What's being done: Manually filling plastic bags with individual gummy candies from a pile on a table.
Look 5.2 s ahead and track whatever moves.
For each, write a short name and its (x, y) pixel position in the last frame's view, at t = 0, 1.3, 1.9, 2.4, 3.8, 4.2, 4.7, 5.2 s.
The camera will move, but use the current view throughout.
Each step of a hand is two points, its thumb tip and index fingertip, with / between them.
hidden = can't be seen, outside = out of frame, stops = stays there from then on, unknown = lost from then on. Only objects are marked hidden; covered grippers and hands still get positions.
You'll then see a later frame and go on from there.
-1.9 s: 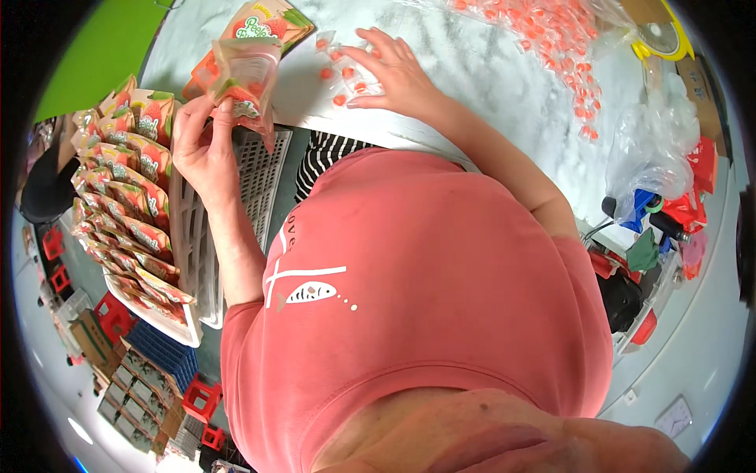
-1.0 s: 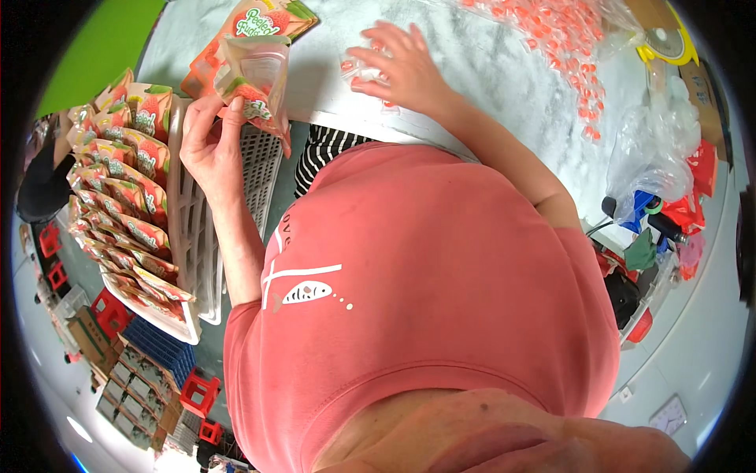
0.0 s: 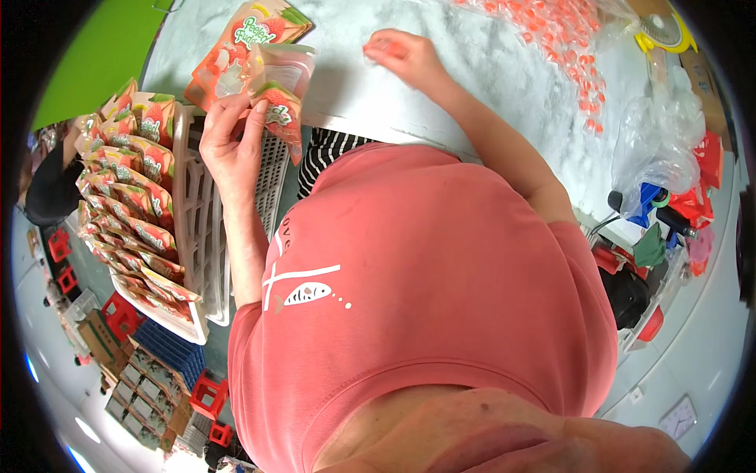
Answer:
orange Peeled Fudge pouch: (279, 92) (360, 80) (373, 87) (378, 88) (370, 61) (377, 74) (372, 95) (387, 94)
left hand: (263, 106)/(256, 95) (347, 73)/(346, 56) (364, 74)/(364, 60) (370, 74)/(372, 62) (338, 73)/(334, 54) (365, 75)/(363, 58) (348, 62)/(349, 38) (364, 75)/(376, 63)
right hand: (367, 58)/(366, 48) (384, 38)/(384, 33) (385, 23)/(393, 21) (401, 17)/(391, 17) (446, 69)/(445, 59) (390, 86)/(386, 68) (408, 97)/(391, 81) (410, 140)/(401, 111)

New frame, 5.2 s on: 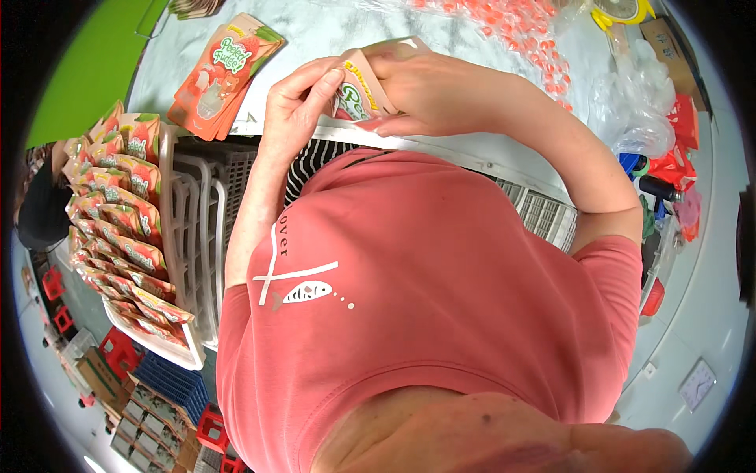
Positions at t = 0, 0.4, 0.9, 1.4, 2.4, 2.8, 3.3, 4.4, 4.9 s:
orange Peeled Fudge pouch: (359, 92) (361, 98) (354, 99) (320, 78) (353, 106) (354, 106) (352, 105) (333, 128) (284, 143)
left hand: (336, 77)/(346, 66) (343, 80)/(352, 71) (335, 81)/(346, 74) (289, 68)/(296, 60) (329, 81)/(332, 74) (319, 64)/(324, 61) (333, 71)/(323, 54) (275, 128)/(279, 125) (246, 153)/(249, 149)
right hand: (384, 132)/(373, 106) (385, 134)/(368, 104) (377, 134)/(375, 123) (372, 69)/(359, 49) (365, 75)/(373, 60) (379, 82)/(387, 82) (388, 62)/(381, 68) (385, 68)/(372, 71) (336, 97)/(326, 98)

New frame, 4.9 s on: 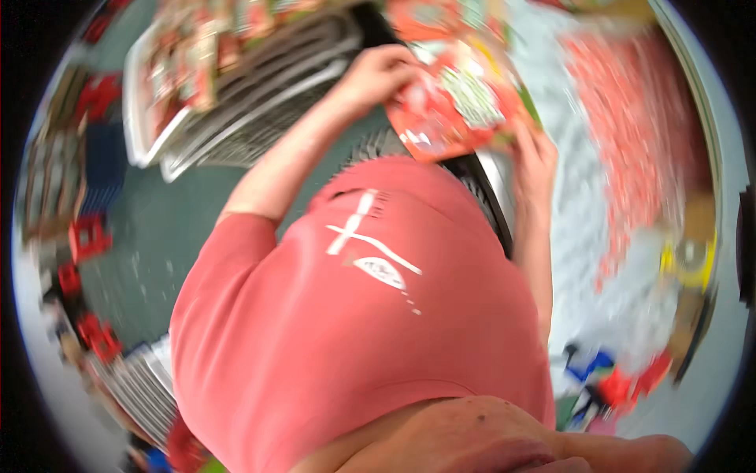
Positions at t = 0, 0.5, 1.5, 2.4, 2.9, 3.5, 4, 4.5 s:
orange Peeled Fudge pouch: (458, 101) (162, 88) (155, 96) (146, 98) (160, 81) hidden hidden hidden
orange Peeled Fudge pouch: (431, 17) (431, 17) (431, 17) (431, 17) (431, 17) (431, 17) (458, 15) (493, 105)
left hand: (417, 71)/(420, 71) (119, 95)/(123, 84) (140, 103)/(144, 94) (231, 58)/(213, 48) (146, 84)/(148, 85) (120, 80)/(115, 80) (476, 40)/(494, 21) (482, 140)/(496, 135)
right hand: (518, 123)/(506, 116) (477, 125)/(460, 124) (452, 136)/(440, 136) (464, 145)/(451, 143) (462, 146)/(450, 144) (496, 153)/(483, 148) (508, 161)/(499, 152) (536, 160)/(523, 146)

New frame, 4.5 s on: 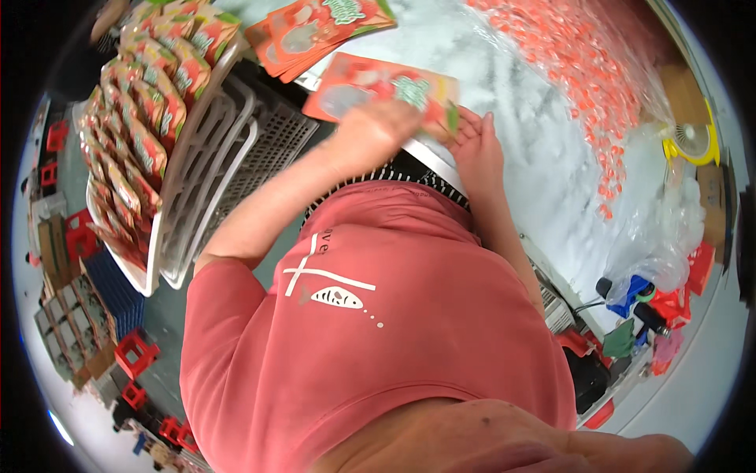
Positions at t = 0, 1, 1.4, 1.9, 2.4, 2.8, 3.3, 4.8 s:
orange Peeled Fudge pouch: (384, 97) (387, 132) (395, 133) (387, 117) (374, 109) (368, 129) (365, 116) (371, 125)
left hand: (403, 131)/(414, 118) (433, 145)/(421, 154) (428, 144)/(422, 154) (428, 138)/(418, 147) (429, 134)/(430, 136) (432, 143)/(431, 145) (413, 133)/(403, 118) (401, 132)/(401, 120)
right hand: (474, 117)/(453, 109) (436, 153)/(439, 158) (440, 151)/(441, 158) (445, 145)/(455, 146) (439, 142)/(440, 121) (437, 143)/(438, 123) (419, 141)/(416, 123) (419, 136)/(420, 129)

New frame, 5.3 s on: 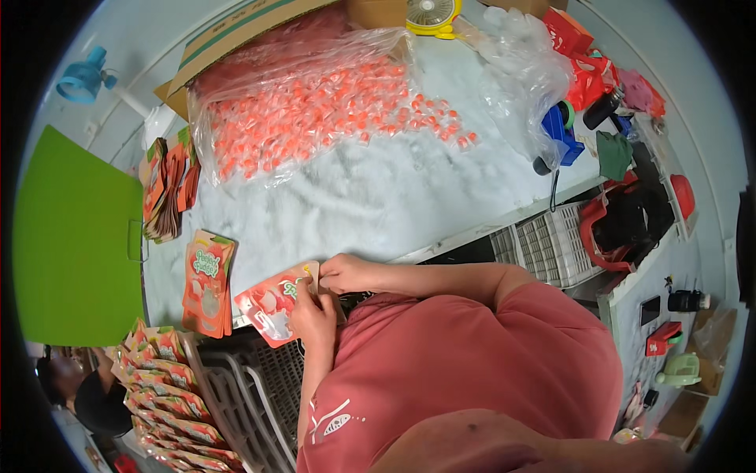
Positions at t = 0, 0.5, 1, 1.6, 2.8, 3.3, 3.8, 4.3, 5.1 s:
orange Peeled Fudge pouch: (281, 302) (278, 309) (292, 307) (301, 298) (324, 307) (333, 308) (339, 307) (326, 311) (328, 318)
batch of wrapped orange gummies: (443, 122) (443, 122) (443, 122) (443, 122) (443, 122) (443, 122) (443, 127) (443, 133) (354, 192)
left hand: (320, 293)/(310, 280) (318, 289)/(309, 270) (343, 288)/(334, 267) (350, 287)/(344, 275) (355, 320)/(313, 274) (356, 316)/(326, 280) (341, 308)/(325, 283) (301, 311)/(299, 302) (303, 309)/(301, 301)
right hand: (322, 286)/(322, 286) (317, 282)/(309, 281) (318, 276)/(304, 282) (325, 288)/(319, 291) (322, 290)/(315, 296) (342, 290)/(330, 290) (340, 289)/(331, 300) (436, 129)/(443, 111) (411, 105)/(414, 98)

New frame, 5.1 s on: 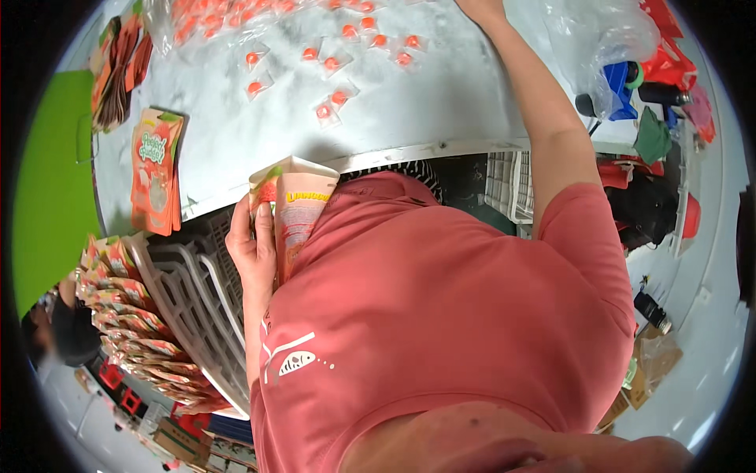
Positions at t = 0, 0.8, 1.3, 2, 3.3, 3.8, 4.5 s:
orange Peeled Fudge pouch: (291, 213) (259, 235) (270, 245) stops
batch of wrapped orange gummies: (348, 57) (344, 66) (301, 87) (295, 87) (273, 113) (260, 113) (275, 122)
left hand: (261, 203)/(259, 190) (255, 246)/(253, 231) (268, 247)/(264, 239) (273, 244)/(268, 238) (273, 238)/(269, 231) stops
right hand: outside (378, 33)/outside (325, 67)/(315, 39) (288, 48)/(280, 40) (298, 73)/(297, 65) (247, 108)/(241, 94) (282, 110)/(273, 98)

